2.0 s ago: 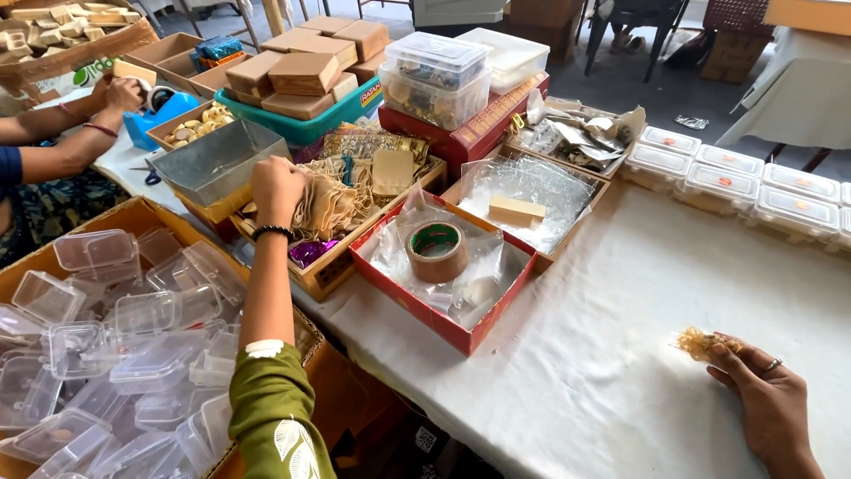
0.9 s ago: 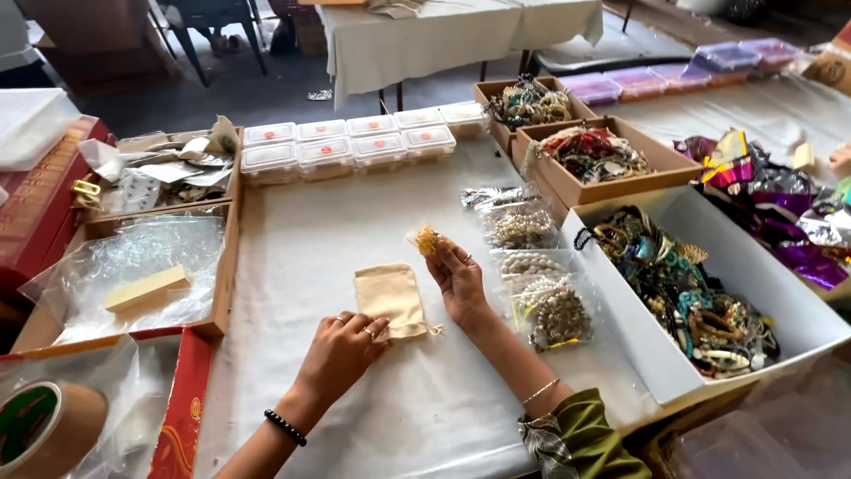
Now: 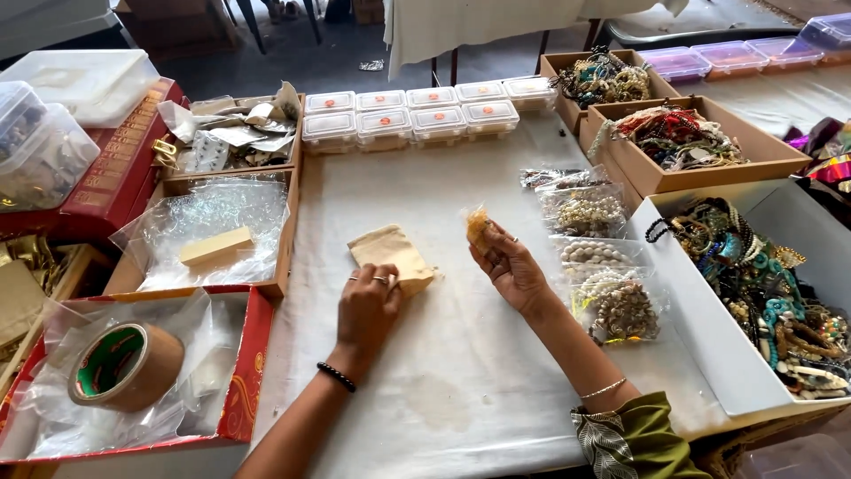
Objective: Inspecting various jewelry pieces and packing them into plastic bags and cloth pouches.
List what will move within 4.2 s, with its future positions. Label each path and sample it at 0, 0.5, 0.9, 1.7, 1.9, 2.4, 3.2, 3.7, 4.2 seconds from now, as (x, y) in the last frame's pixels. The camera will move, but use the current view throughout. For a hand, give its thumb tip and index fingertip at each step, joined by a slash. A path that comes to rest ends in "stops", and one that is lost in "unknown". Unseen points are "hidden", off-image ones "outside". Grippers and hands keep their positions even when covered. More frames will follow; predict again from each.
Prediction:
small plastic bag of gold jewelry: (477, 226) (439, 290) (452, 280) (434, 288) (436, 292) hidden hidden hidden hidden
beige drawstring cloth pouch: (391, 257) (392, 258) (396, 266) (394, 269) (396, 269) (428, 267) (427, 266) (418, 265) (398, 250)
left hand: (395, 283)/(391, 271) (405, 280)/(400, 276) (427, 292)/(420, 285) (424, 290)/(420, 282) (426, 291)/(422, 284) (436, 297)/(436, 285) (435, 308)/(433, 298) (422, 302)/(422, 290) (387, 296)/(395, 261)
right hand: (491, 230)/(485, 221) (450, 285)/(447, 277) (451, 274)/(452, 267) (445, 303)/(433, 274) (444, 301)/(430, 282) (443, 310)/(447, 306) (444, 356)/(446, 310) (406, 350)/(420, 310) (415, 292)/(412, 290)

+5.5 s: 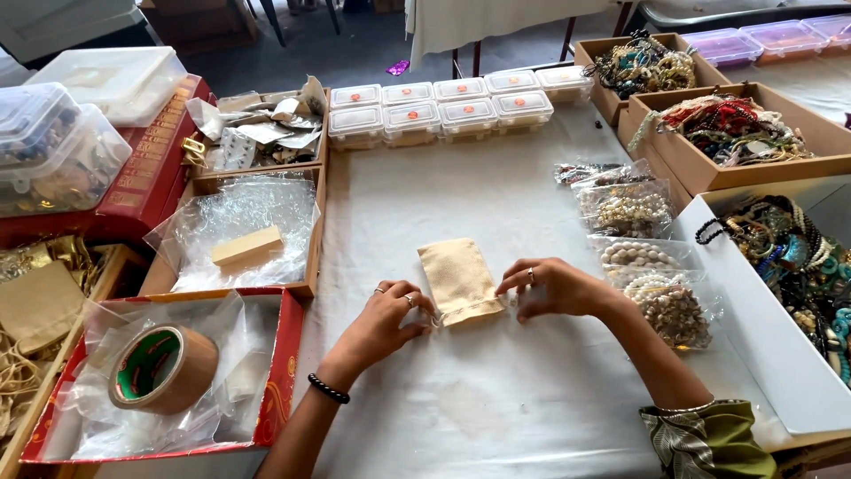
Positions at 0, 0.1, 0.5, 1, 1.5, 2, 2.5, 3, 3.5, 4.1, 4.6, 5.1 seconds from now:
beige drawstring cloth pouch: (459, 279) (460, 280) (459, 280) (451, 274) (453, 273) (453, 284) (454, 280) (461, 304) (475, 299) (465, 285) (478, 245) (477, 252)
left hand: (426, 329)/(431, 307) (426, 326)/(428, 315) (413, 325)/(409, 320) (459, 307)/(455, 301) (465, 322)/(474, 270) (454, 307)/(448, 267) (464, 325)/(458, 300) (451, 303)/(449, 292) (455, 316)/(462, 297) (426, 383)/(410, 333) outside outside
right hand: (516, 319)/(497, 293) (517, 310)/(502, 295) (521, 295)/(515, 288) (475, 301)/(471, 291) (481, 313)/(471, 289) (478, 296)/(471, 278) (487, 315)/(482, 299) (477, 289)/(480, 284) (477, 283)/(483, 277) (485, 281)/(482, 267) (485, 251)/(488, 246) (487, 251)/(492, 245)

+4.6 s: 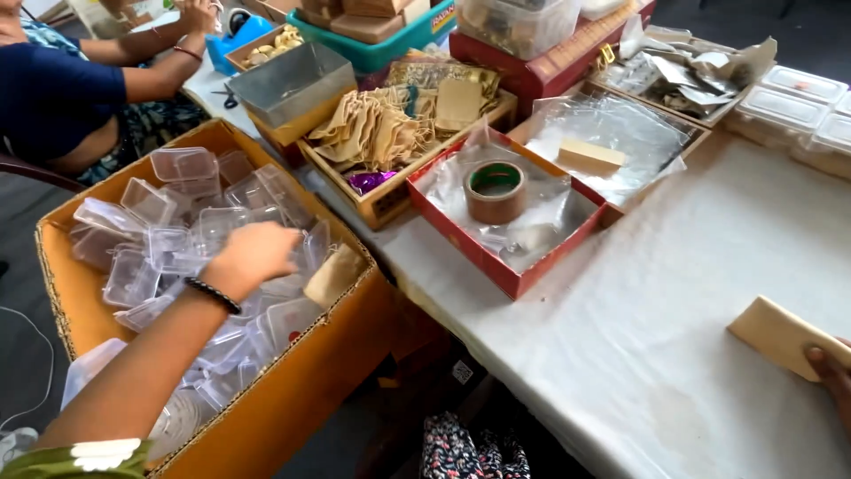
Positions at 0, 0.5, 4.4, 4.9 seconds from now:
beige drawstring cloth pouch: (785, 338) (774, 343) (574, 259) (613, 261)
left hand: (299, 276)/(296, 254) (278, 309)/(293, 256) unknown
right hand: (791, 349)/(794, 350) (793, 351)/(800, 353) (593, 267)/(595, 255) (631, 268)/(639, 253)

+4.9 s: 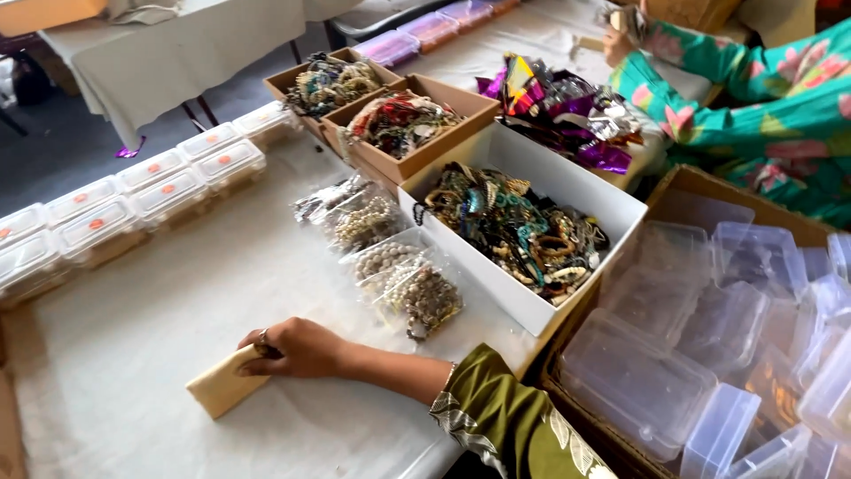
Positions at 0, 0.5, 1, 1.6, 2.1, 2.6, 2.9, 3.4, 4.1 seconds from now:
beige drawstring cloth pouch: (229, 381) (380, 246) (390, 281) (380, 308) (374, 314) (379, 314) hidden hidden hidden
clear plastic box with red sticker: hidden (356, 352) (384, 314) (370, 304) (375, 304) (370, 304) (357, 317) (345, 326) (366, 222)
right hand: (245, 371)/(243, 347) (400, 247)/(392, 252) (411, 275)/(403, 272) (391, 301)/(391, 287) (375, 306)/(390, 305) (386, 303)/(417, 234) (392, 333)/(377, 290) (395, 346)/(382, 319) (410, 228)/(389, 208)

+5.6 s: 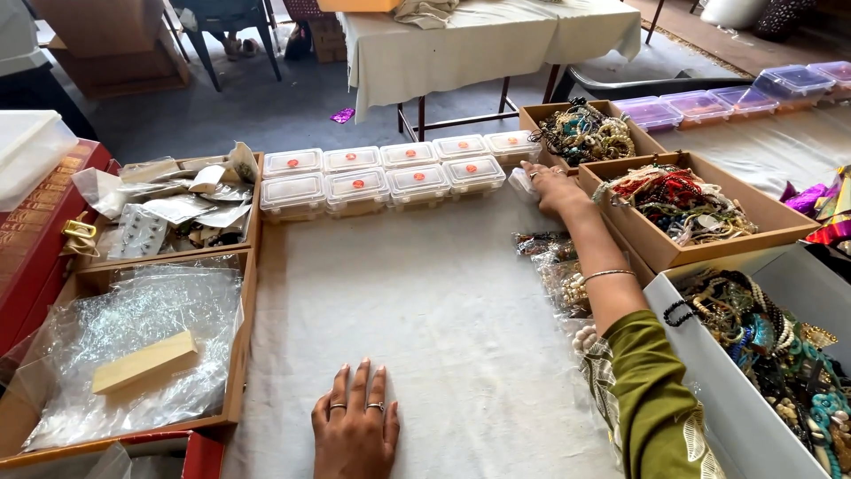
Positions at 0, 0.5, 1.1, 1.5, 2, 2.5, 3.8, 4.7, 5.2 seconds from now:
clear plastic box with red sticker: (525, 185) (466, 249) (466, 249) (466, 249) (466, 249) (466, 249) (466, 249) (466, 249) (484, 245)
left hand: (390, 406)/(379, 369) (390, 404)/(381, 366) (388, 403)/(380, 366) (391, 401)/(384, 365) (392, 407)/(387, 369) (388, 406)/(384, 371) (385, 401)/(382, 365) (407, 380)/(411, 361) (465, 267)/(464, 257)
right hand: (549, 198)/(522, 159) (497, 225)/(476, 186) (550, 204)/(543, 189) (542, 204)/(540, 205) (541, 188)/(538, 190) (548, 197)/(545, 201) (622, 172)/(621, 162) (646, 179)/(647, 167) (650, 179)/(651, 168)

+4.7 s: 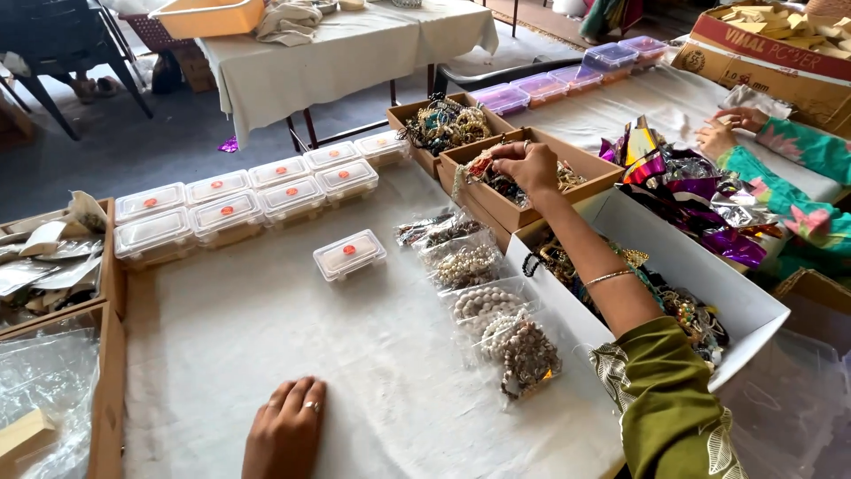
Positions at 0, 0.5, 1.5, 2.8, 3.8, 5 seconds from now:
clear plastic box with red sticker: (348, 255) (364, 253) (406, 187) (405, 177) stops
tangle of dark and teal bead jewelry: (638, 293) (638, 293) (638, 293) (622, 304) (616, 315) (623, 310)
left hand: (313, 404)/(315, 383) (353, 278)/(351, 269) (412, 203)/(414, 195) (378, 275)/(377, 275) (556, 238)/(552, 245) (563, 250)/(565, 247)
right hand: (496, 163)/(494, 153) (496, 163)/(495, 154) (492, 166)/(488, 160) (631, 339)/(573, 267) (562, 288)/(562, 274) (686, 332)/(705, 330)

